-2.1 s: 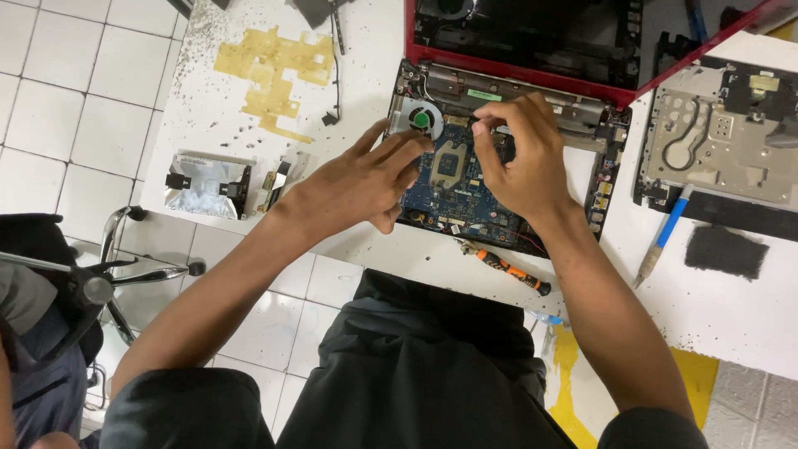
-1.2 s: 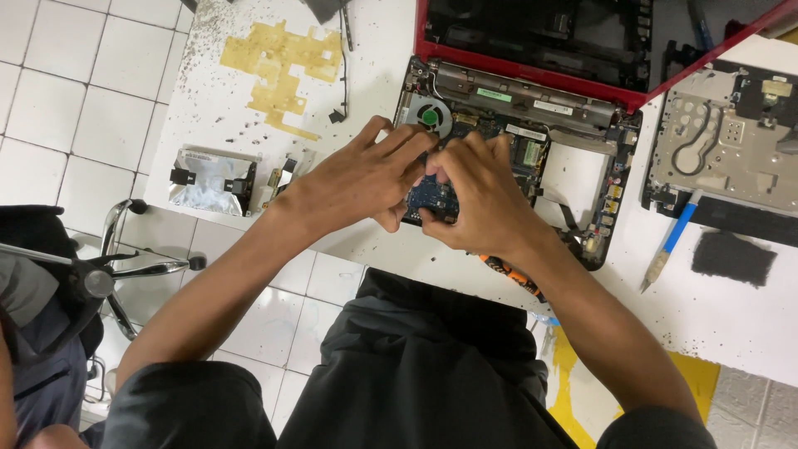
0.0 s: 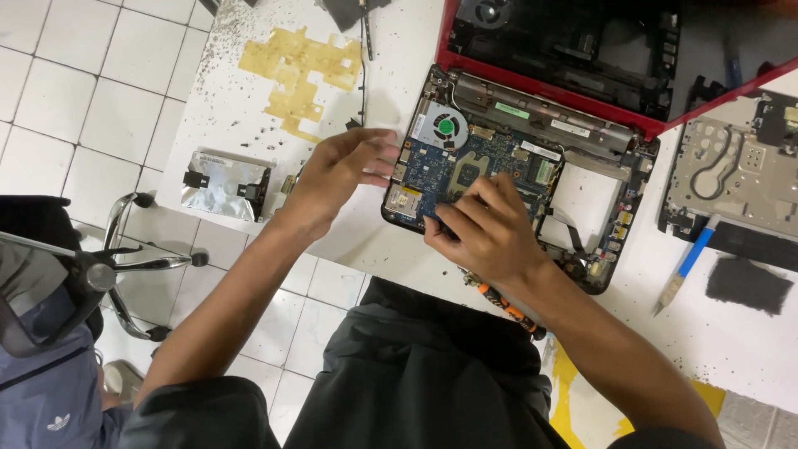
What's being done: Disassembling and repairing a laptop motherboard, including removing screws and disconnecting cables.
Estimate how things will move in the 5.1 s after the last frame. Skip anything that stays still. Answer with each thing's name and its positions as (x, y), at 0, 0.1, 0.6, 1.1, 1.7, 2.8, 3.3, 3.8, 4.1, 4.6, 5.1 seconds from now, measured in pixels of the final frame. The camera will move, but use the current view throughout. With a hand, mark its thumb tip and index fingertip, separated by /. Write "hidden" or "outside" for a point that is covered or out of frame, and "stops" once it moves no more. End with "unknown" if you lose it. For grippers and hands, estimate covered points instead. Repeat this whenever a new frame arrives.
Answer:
left hand: (382, 142)/(394, 138) (384, 144)/(393, 127) (434, 144)/(449, 146) (447, 153)/(445, 139) (361, 180)/(371, 157) (351, 184)/(389, 163) (331, 192)/(378, 169) (433, 167)/(443, 137) (478, 139)/(488, 126) (550, 132)/(604, 68) (515, 112)/(560, 79)
right hand: (434, 211)/(439, 215) (431, 212)/(437, 213) (435, 213)/(441, 214) (434, 217)/(440, 215) (431, 210)/(441, 207) (433, 206)/(439, 207) (433, 203)/(446, 209) (435, 208)/(446, 219) (442, 208)/(461, 214) outside (719, 226)/outside

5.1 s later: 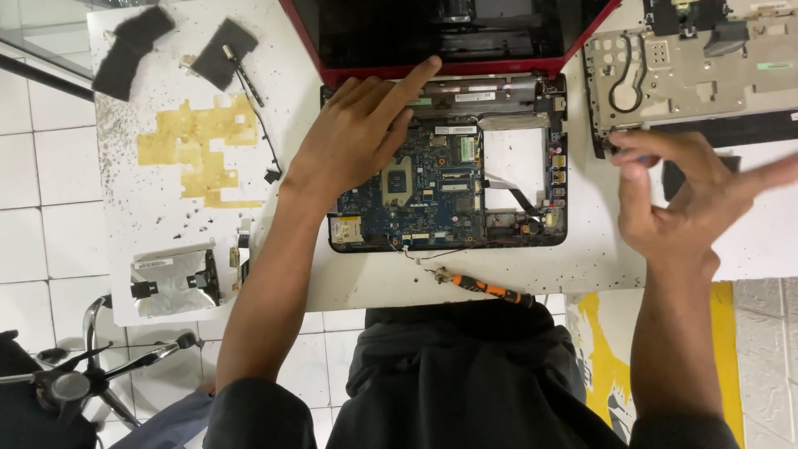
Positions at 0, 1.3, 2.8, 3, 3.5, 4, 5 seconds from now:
orange and black screwdriver: (485, 287) (485, 287) (464, 111) (429, 113) (419, 116) (416, 129) (497, 119)
left hand: (408, 107)/(427, 65) (388, 137)/(389, 124) (387, 130)/(390, 129) (385, 131)/(387, 130) (381, 128)/(378, 126) (383, 120)/(383, 120) (390, 124)/(386, 117)
right hand: (637, 145)/(795, 162) (513, 282)/(527, 276) (426, 121)/(446, 139) (398, 133)/(419, 125) (401, 133)/(410, 120) (399, 126)/(403, 117) (440, 108)/(430, 113)

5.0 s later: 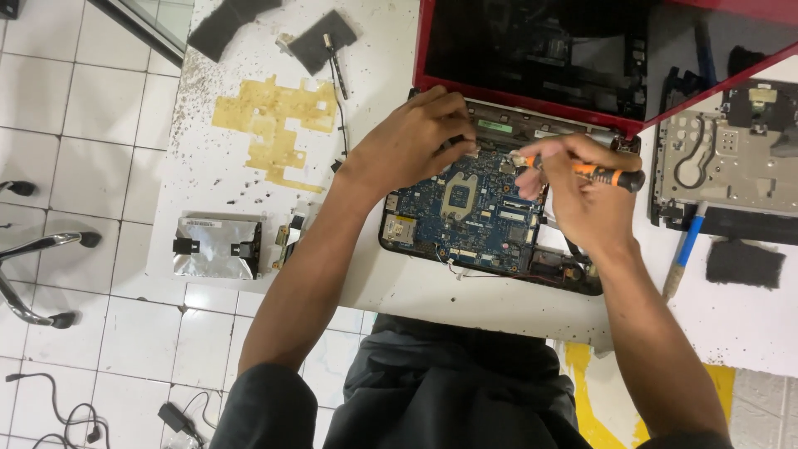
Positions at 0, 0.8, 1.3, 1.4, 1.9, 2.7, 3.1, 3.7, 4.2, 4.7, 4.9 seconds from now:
orange and black screwdriver: (579, 170) (538, 184) (518, 197) (517, 198) (519, 206) (626, 199) (589, 205) (583, 203) (577, 211) (565, 214) (562, 216)
left hand: (476, 150)/(472, 142) (473, 148)/(472, 143) (471, 146)/(467, 147) (475, 146)/(470, 145) (474, 142)/(469, 140) (493, 162)/(488, 148) (502, 162)/(482, 153) (506, 155)/(489, 153) (512, 157)/(489, 151) (509, 159)/(489, 159) (510, 160)/(490, 158)
right hand: (543, 150)/(524, 150) (492, 168)/(504, 157) (494, 169)/(499, 166) (496, 168)/(500, 170) (492, 170)/(502, 174) (578, 177)/(581, 168) (545, 190)/(550, 177) (541, 190)/(548, 174) (536, 193)/(541, 179) (529, 193)/(537, 181) (528, 194)/(537, 181)

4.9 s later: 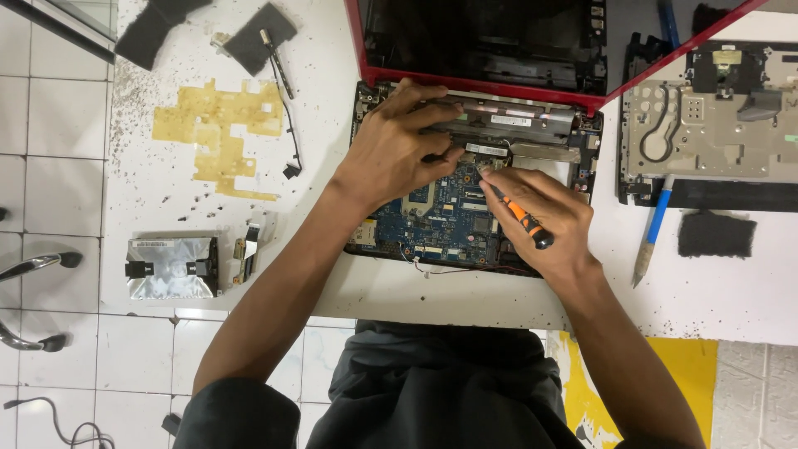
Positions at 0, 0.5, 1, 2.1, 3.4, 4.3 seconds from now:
orange and black screwdriver: (515, 208) (507, 214) (567, 214) (619, 213) (606, 228) (606, 228)
black display cable with white label: (486, 150) (488, 147) (488, 149) (491, 154) (480, 154) (472, 167)
left hand: (464, 151)/(444, 150) (462, 153)/(443, 154) (473, 156)/(474, 120) (489, 176)/(485, 148) (367, 196)/(358, 134) (389, 152)/(371, 129)
right hand: (483, 186)/(488, 173) (482, 179)/(483, 176) (522, 194)/(522, 193) (611, 215)/(599, 260) (472, 167)/(472, 148) (469, 175)/(458, 162)

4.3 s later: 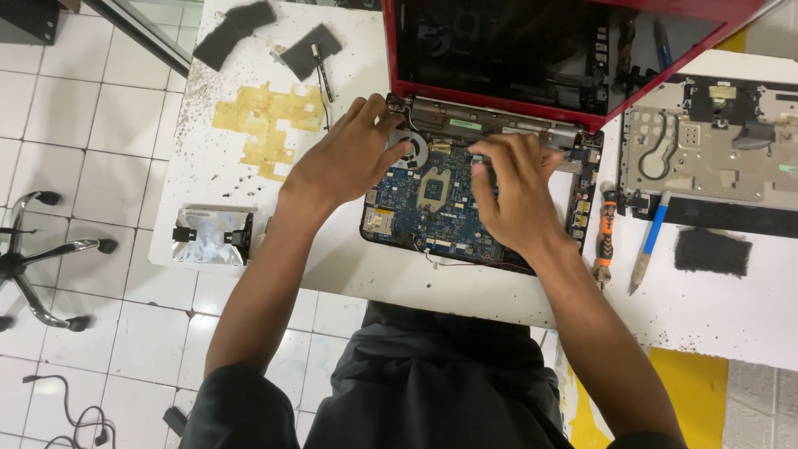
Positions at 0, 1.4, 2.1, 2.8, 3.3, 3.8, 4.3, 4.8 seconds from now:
blue motherboard with cooling fan: (441, 200) (441, 200) (435, 200) (435, 201) (434, 204) (434, 202) (432, 200) (422, 208)
black display cable with white label: (480, 157) (499, 159) stops
left hand: (410, 144)/(396, 126) (392, 137)/(382, 134) (406, 123)/(383, 128) (393, 100)/(384, 130) (409, 163)/(401, 133) (404, 166)/(408, 137) (399, 165)/(402, 138) (387, 168)/(385, 136)
right hand: (477, 165)/(469, 154) (402, 242)/(435, 176) (403, 239)/(443, 178) (395, 244)/(442, 159) (432, 191)/(448, 152) (427, 187)/(445, 145) (425, 180)/(442, 141) (413, 164)/(413, 164)

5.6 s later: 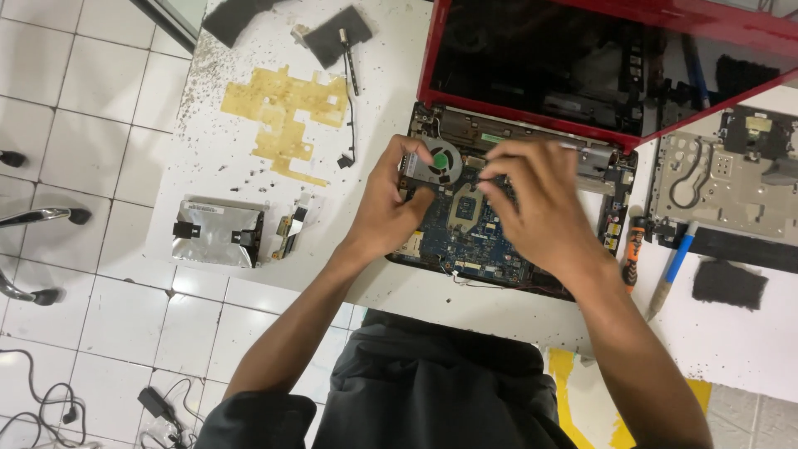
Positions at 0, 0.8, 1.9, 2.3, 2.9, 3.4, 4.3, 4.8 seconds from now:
black display cable with white label: (542, 181) (542, 181) (542, 181) (542, 181) (542, 181) (541, 181) (605, 163) (605, 162)
left hand: (418, 189)/(426, 161) (418, 161)/(429, 132) (424, 174)/(435, 132) (425, 173)/(433, 131) (430, 179)/(434, 133) (432, 178)/(434, 132) (439, 174)/(436, 131) (438, 174)/(435, 130)
right hand: (485, 184)/(485, 177) (659, 277)/(688, 279) (660, 276)/(681, 263) (682, 268)/(706, 266) (580, 230)/(578, 222) (549, 199)/(550, 180) (598, 175)/(586, 173) (555, 194)/(570, 195)

